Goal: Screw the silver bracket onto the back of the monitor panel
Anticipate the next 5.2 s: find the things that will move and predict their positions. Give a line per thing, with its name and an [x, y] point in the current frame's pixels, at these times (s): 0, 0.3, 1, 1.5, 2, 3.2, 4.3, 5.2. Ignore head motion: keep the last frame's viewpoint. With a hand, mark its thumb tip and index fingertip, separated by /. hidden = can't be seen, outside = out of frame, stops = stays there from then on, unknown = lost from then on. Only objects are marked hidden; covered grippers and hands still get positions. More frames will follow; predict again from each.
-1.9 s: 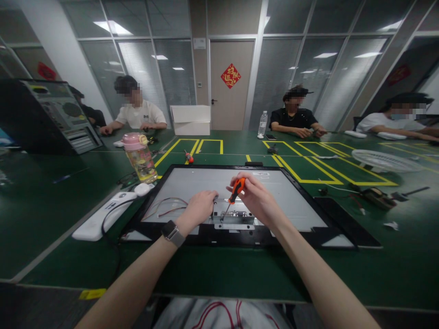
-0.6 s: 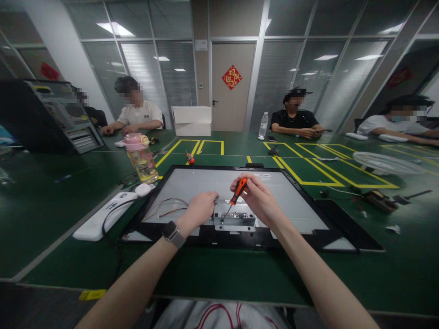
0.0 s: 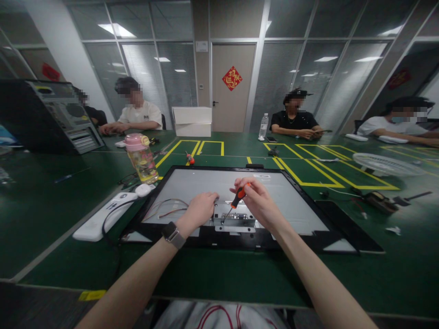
right hand: [246, 185]/[241, 186] [245, 183]/[234, 176] [245, 187]/[240, 173] [243, 188]/[238, 175] [243, 189]/[238, 172] [240, 188]/[237, 180] stops

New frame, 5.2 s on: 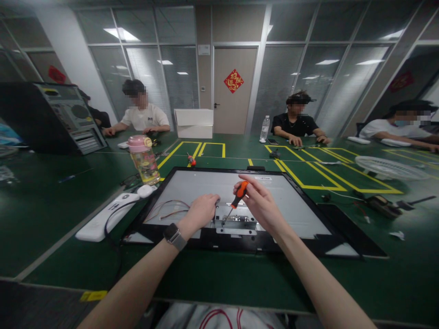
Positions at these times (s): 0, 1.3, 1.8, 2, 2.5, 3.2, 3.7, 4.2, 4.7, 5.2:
orange and black screwdriver: [236, 201] [252, 196] [258, 199] [257, 198] [252, 200] [255, 199] [266, 198] [261, 200] [265, 200] [257, 198]
right hand: [247, 186]/[239, 180] [254, 184]/[257, 177] [255, 184]/[257, 179] [252, 186]/[253, 180] [253, 189]/[247, 184] [253, 178]/[254, 195] [275, 175]/[271, 193] [264, 180]/[262, 197] [271, 178]/[267, 196] [263, 180]/[254, 181]

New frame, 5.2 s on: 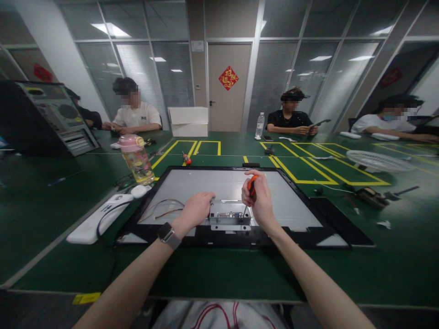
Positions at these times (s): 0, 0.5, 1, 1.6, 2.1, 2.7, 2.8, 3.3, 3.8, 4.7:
right hand: [256, 177]/[247, 178] [240, 186]/[238, 180] [244, 187]/[243, 184] [257, 178]/[249, 178] [256, 179]/[249, 178] [254, 181]/[249, 179] [254, 180]/[249, 178] [257, 180]/[250, 176] [250, 184]/[250, 180] [255, 182]/[251, 181]

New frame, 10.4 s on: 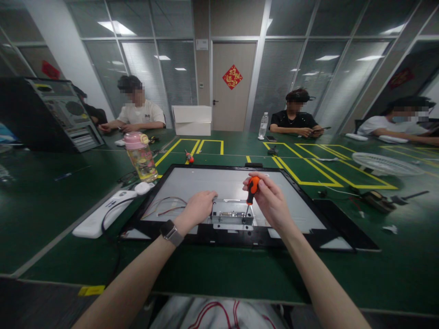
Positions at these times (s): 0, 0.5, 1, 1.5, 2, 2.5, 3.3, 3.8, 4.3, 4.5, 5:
right hand: [259, 180]/[250, 176] [252, 185]/[253, 180] [260, 185]/[250, 176] [249, 188]/[251, 182] [258, 185]/[254, 178] [256, 185]/[251, 177] [254, 186]/[251, 179] stops

